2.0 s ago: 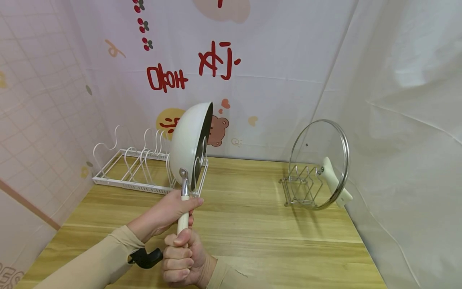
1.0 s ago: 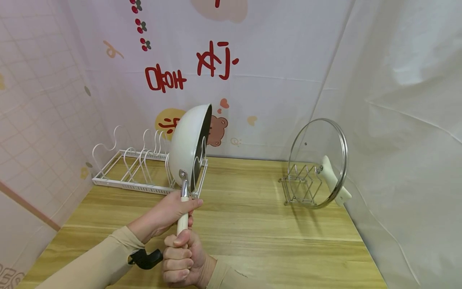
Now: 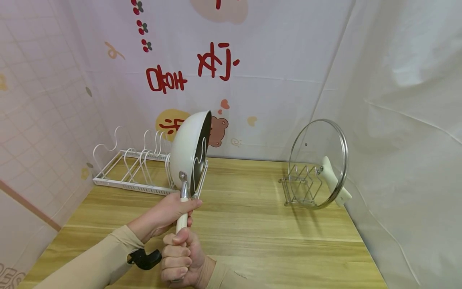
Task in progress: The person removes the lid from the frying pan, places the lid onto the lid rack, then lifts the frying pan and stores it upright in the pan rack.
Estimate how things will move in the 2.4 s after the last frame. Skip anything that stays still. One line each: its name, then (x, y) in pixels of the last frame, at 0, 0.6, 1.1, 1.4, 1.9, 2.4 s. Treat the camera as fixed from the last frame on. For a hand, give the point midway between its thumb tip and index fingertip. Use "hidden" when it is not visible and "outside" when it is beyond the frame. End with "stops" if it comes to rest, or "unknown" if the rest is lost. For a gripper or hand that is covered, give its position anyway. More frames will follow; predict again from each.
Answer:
right hand: (180, 246) (178, 242) (176, 241) (174, 238) (172, 233) (176, 228)

